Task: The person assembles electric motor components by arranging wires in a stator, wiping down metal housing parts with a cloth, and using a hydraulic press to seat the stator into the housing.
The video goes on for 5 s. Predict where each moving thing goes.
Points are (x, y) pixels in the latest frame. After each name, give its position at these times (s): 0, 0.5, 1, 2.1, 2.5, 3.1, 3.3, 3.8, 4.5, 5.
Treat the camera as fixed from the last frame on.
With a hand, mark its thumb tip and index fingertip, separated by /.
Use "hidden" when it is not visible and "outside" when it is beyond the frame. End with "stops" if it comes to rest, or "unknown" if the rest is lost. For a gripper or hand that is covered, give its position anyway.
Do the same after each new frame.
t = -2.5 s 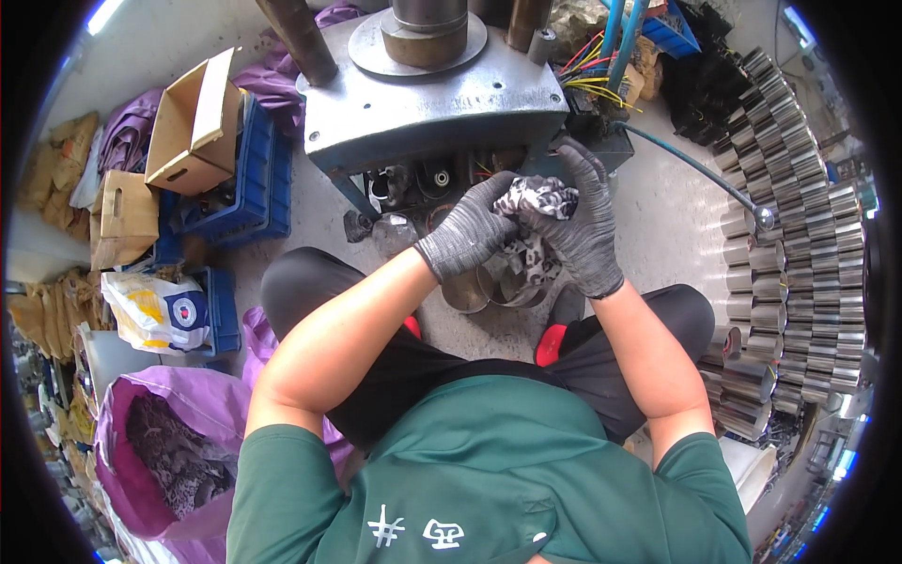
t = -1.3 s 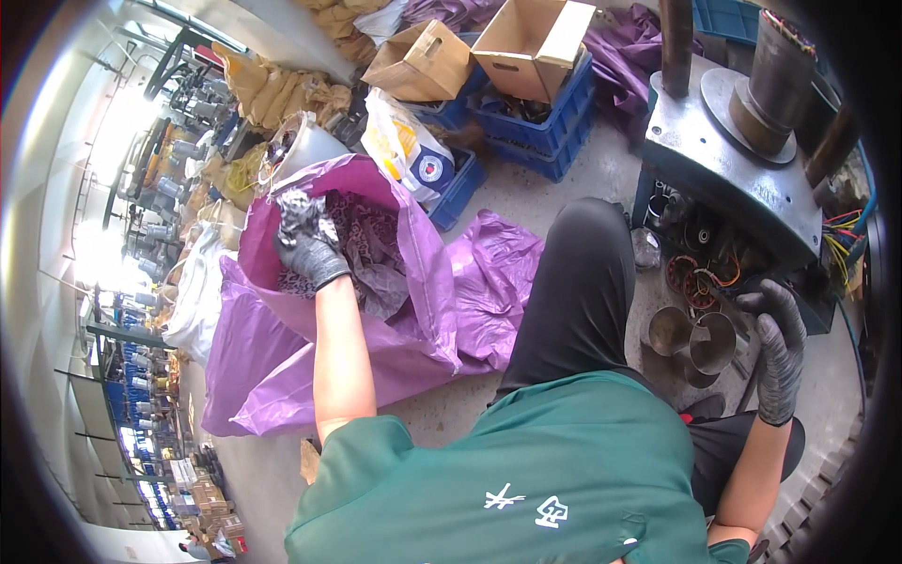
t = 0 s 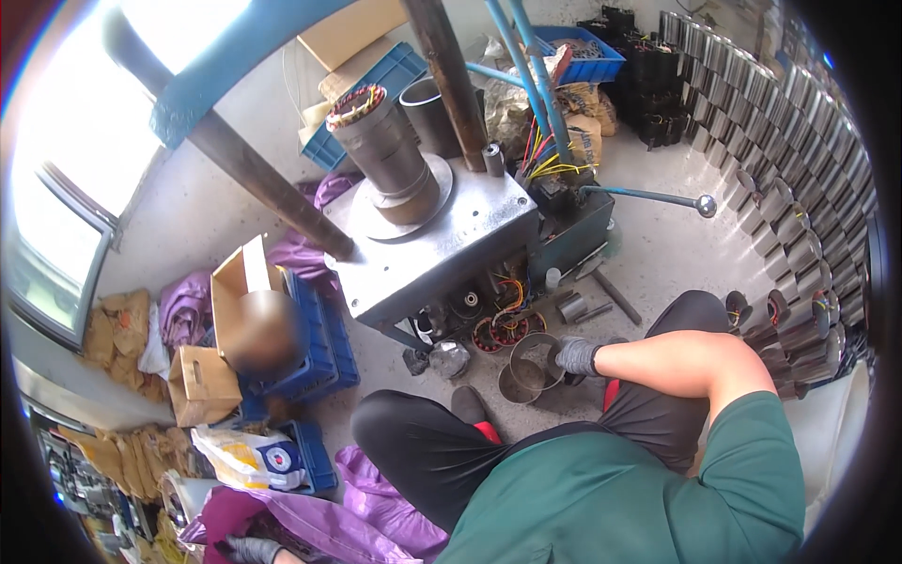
shiny steel motor housing: (536, 362) (506, 348) (325, 246) (326, 84) (318, 81) (338, 84) (330, 85) (340, 92) stops
blue press lever with chrome knob: (648, 195) (648, 195) (648, 195) hidden hidden hidden hidden (613, 184) (635, 223) (633, 222)
left hand: (229, 521)/(221, 526) (493, 396)/(496, 344) (368, 294)/(335, 290) (290, 69)/(282, 79) (288, 54)/(279, 67) (302, 56)/(290, 71) (299, 60)/(288, 74) (398, 202)/(368, 191) (417, 213)/(386, 196) (415, 215)/(391, 198)
right hand: (554, 361)/(552, 360) (526, 341)/(506, 310) (694, 222)/(704, 186) (628, 88)/(636, 68) (630, 80)/(633, 76) (638, 87)/(641, 78) (639, 87)/(641, 77) (640, 153)/(622, 101) (666, 293)/(680, 286) (665, 285)/(679, 279)

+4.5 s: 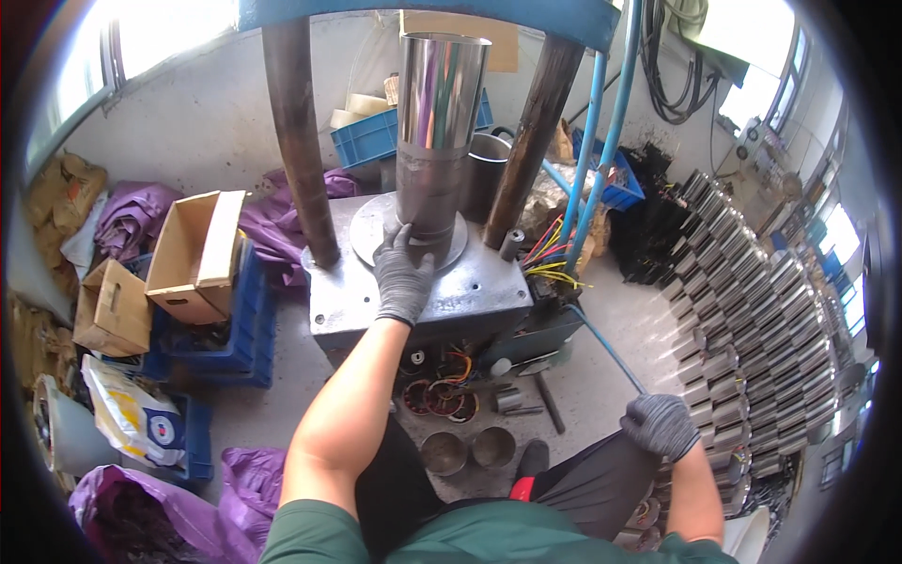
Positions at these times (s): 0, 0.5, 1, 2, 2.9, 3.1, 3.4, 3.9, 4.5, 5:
right hand: (624, 421)/(637, 419) (626, 414)/(638, 413) (630, 410)/(640, 408) (639, 418)/(635, 412) (632, 413)/(630, 397) (633, 415)/(635, 407) (641, 396)/(640, 387) (633, 413)/(638, 410) stops

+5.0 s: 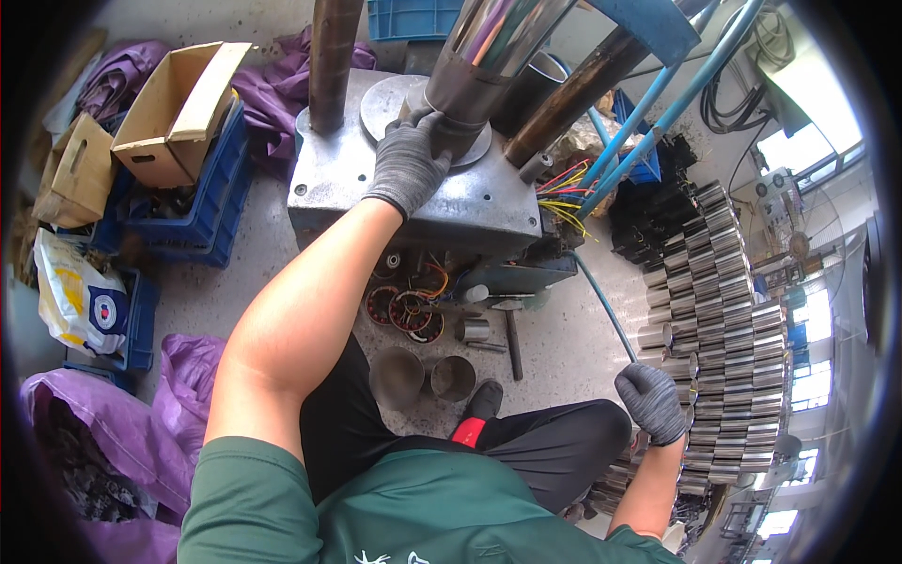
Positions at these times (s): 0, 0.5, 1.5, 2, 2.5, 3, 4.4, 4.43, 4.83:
blue press lever with chrome knob: (607, 310) (611, 304) (611, 303) (611, 306) (611, 301) (611, 304) (658, 232) stops
right hand: (620, 381)/(624, 379) (635, 372)/(631, 358) (633, 374)/(627, 362) (630, 378)/(623, 363) (638, 369)/(630, 352) (632, 374)/(626, 360) (722, 174)/(723, 146) (721, 173)/(722, 148) (703, 168)/(708, 159)

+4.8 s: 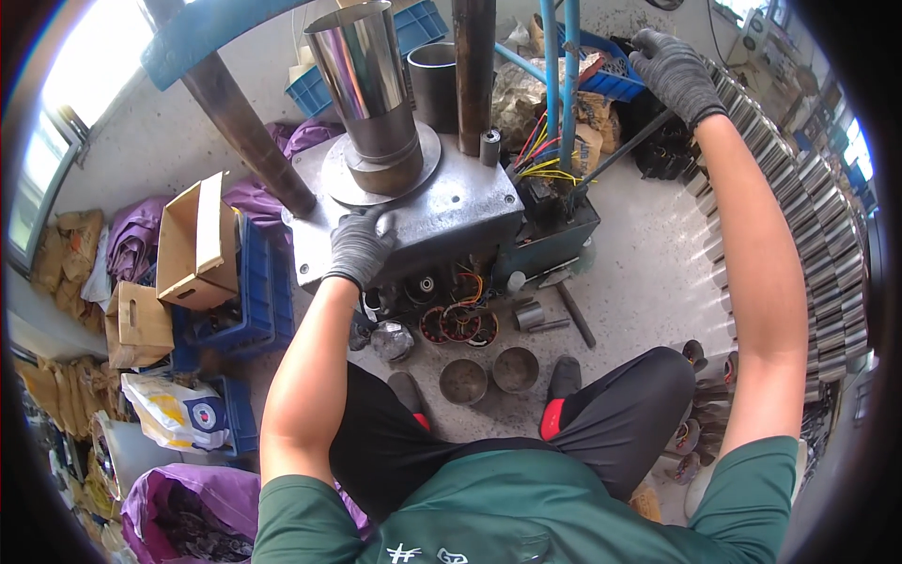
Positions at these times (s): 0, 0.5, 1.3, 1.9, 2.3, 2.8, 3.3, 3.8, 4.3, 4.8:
shiny steel motor housing: (358, 63) (358, 63) (358, 63) (358, 63) (358, 72) (378, 64) (459, 177) (470, 230) (487, 238) (499, 247)
dull steel cylindrical press fixture: (382, 137) (382, 137) (382, 137) (382, 137) (382, 137) (376, 136) (405, 139) (435, 171) (452, 171) (456, 171)
blue press lever with chrome knob: (630, 145) (631, 145) (632, 157) (653, 234) stops
left hand: (392, 234)/(385, 212) (459, 259)/(457, 218) (521, 285)/(526, 256) (515, 192)/(521, 194) (436, 165)/(448, 171) (391, 146)/(419, 136) (408, 180)/(426, 185) (448, 151)/(442, 142) (469, 149)/(455, 148) (463, 136)/(446, 138)
right hand: (635, 52)/(637, 40) (631, 56)/(638, 46) (645, 71)/(650, 62) (557, 130)/(542, 90) (316, 48)/(329, 33) (367, 98)/(382, 89) (471, 241)/(457, 208) (472, 270)/(468, 274) (503, 270)/(490, 271) (518, 269)/(505, 272)

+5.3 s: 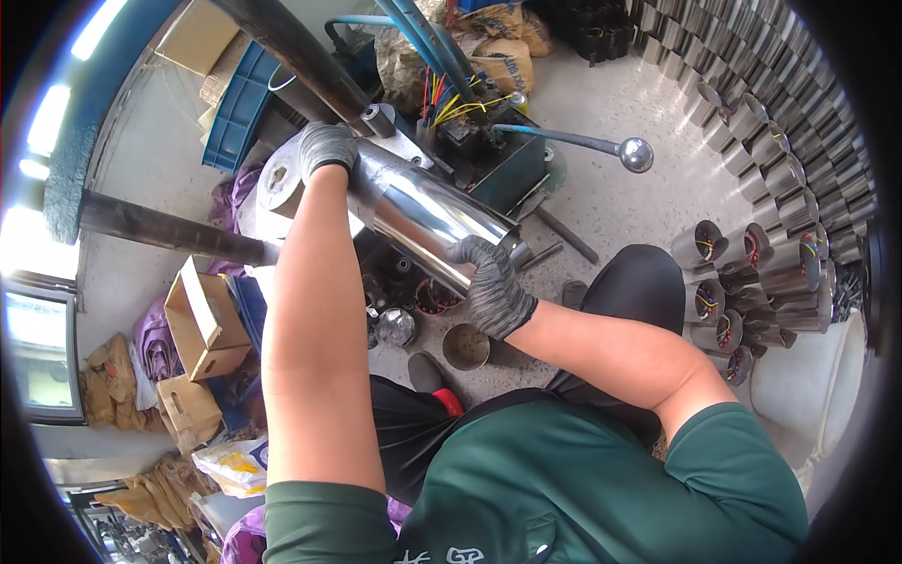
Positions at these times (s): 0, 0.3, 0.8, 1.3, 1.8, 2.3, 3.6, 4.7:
shiny steel motor housing: (448, 231) (444, 232) (503, 279) (668, 199) (650, 353) (656, 306) hidden hidden
copper-wound stator with wires: hidden hidden hidden hidden (659, 349) (665, 301) hidden hidden
dull steel cylindrical press fixture: (361, 172) (357, 175) (371, 184) (335, 189) (329, 188) (325, 190) (369, 187) (321, 114)
left hand: (343, 127)/(333, 135) (342, 129)/(340, 130) (310, 140)/(307, 142) (288, 144)/(291, 153) (283, 140)/(285, 152) (286, 139)/(289, 152) (327, 202)/(306, 192) (292, 172)/(318, 146)
right hand: (449, 254)/(437, 262) (464, 254)/(442, 255) (520, 269)/(496, 265) (672, 213)/(663, 203) (629, 358)/(634, 355) (647, 322)/(648, 315) (475, 247)/(461, 211) (306, 195)/(288, 169)

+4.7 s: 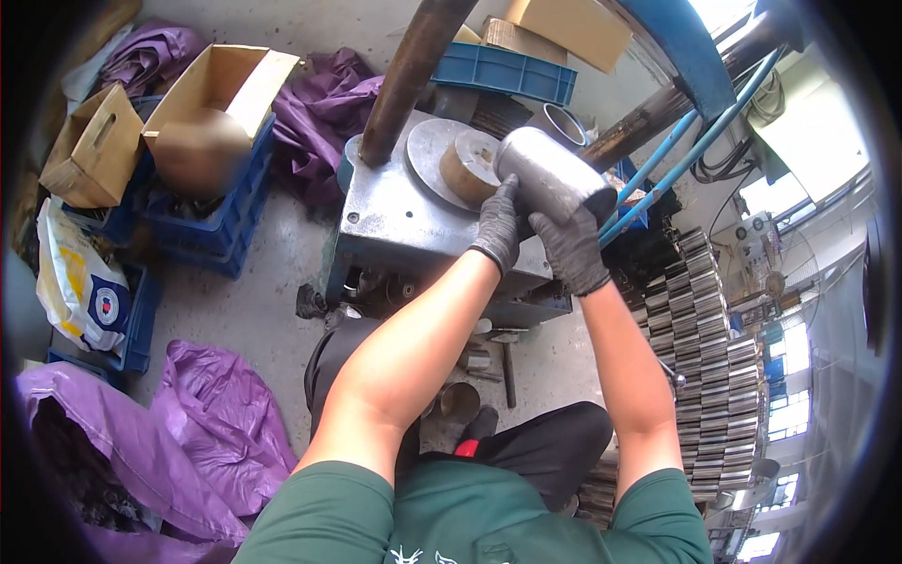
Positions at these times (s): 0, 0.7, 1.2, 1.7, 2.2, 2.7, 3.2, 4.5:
dull steel cylindrical press fixture: (554, 178) (512, 132) stops
left hand: (512, 177)/(528, 186) (540, 279)/(530, 270) (517, 271)/(499, 257) (519, 254)/(493, 248) (530, 275)/(510, 267) (522, 263)/(502, 254) (532, 256)/(521, 252) (536, 302)/(533, 264)
right hand: (533, 217)/(542, 188) (506, 124)/(509, 114) (547, 93)/(558, 81) (422, 359)/(417, 347) (409, 350)/(413, 323) (414, 354)/(417, 321) (572, 317)/(556, 298) (608, 307)/(557, 290)

